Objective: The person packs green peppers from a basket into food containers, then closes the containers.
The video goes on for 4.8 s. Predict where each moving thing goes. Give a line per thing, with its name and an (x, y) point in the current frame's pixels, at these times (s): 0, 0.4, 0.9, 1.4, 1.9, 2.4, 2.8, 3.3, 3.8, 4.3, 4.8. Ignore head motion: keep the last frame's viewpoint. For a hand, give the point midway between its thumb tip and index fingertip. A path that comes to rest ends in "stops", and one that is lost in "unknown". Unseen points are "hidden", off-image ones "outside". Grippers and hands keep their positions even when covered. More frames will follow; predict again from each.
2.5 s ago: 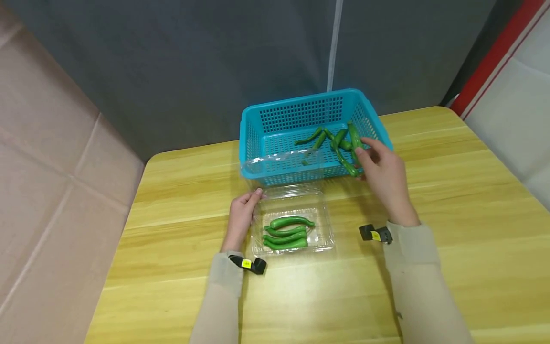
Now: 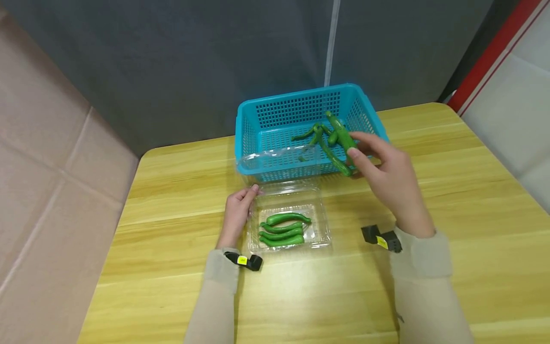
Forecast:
pair of green peppers: (339, 146) (321, 158) (307, 173) (301, 184) (289, 197) (283, 205) (282, 205) (279, 210) (280, 216) stops
right hand: (350, 143) (333, 156) (315, 169) (307, 182) (296, 196) (289, 202) (287, 203) (284, 208) (285, 211) (285, 216) (285, 217)

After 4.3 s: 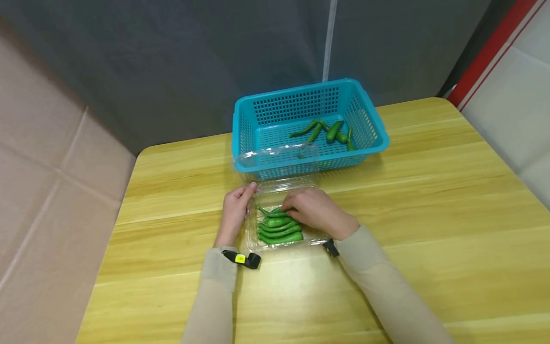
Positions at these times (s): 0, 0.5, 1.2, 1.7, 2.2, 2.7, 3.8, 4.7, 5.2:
right hand: (284, 214) (283, 215) (283, 203) (292, 193) (304, 184) (311, 179) (325, 159) (326, 151) (330, 145)

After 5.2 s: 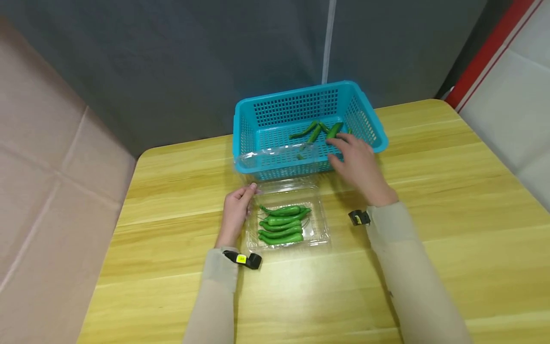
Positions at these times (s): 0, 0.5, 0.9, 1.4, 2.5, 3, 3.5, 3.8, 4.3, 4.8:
curved green pepper: hidden hidden hidden hidden hidden hidden hidden hidden (310, 141) (320, 132)
right hand: (329, 146) (328, 142) (326, 143) (327, 145) (326, 151) (323, 155) (323, 155) (323, 155) (322, 146) (329, 141)

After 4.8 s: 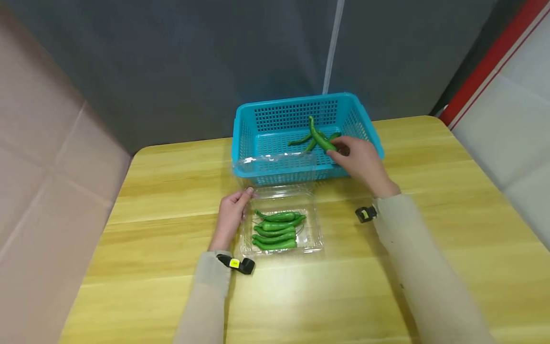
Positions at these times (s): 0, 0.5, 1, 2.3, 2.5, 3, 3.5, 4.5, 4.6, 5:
curved green pepper: (320, 140) (326, 145) (328, 160) (299, 184) (295, 189) (281, 202) (278, 207) stops
right hand: (329, 149) (335, 155) (338, 165) (312, 189) (307, 193) (296, 206) (292, 207) stops

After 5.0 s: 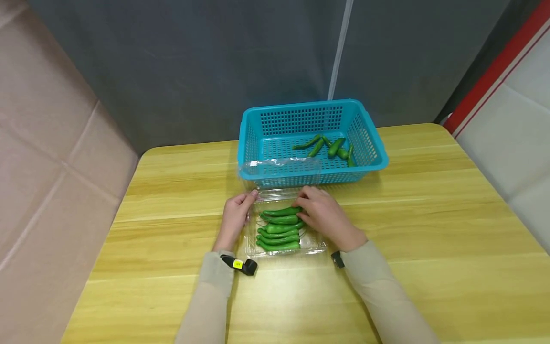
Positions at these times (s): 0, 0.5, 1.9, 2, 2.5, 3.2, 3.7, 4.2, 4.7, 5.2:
right hand: (295, 212) (296, 211) (295, 208) (295, 207) (308, 197) (319, 192) (329, 180) (339, 168) stops

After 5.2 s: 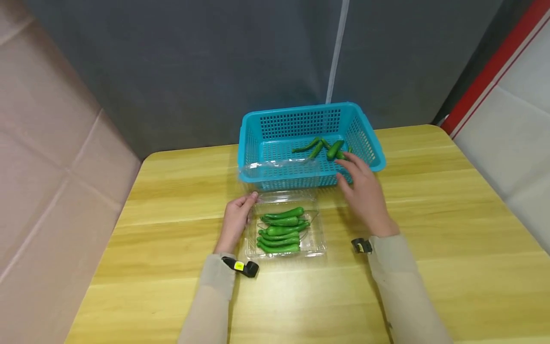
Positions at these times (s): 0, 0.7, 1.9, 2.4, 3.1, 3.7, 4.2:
right hand: (338, 167) (337, 154) (340, 156) (340, 164) (340, 167) (349, 159) (355, 155)

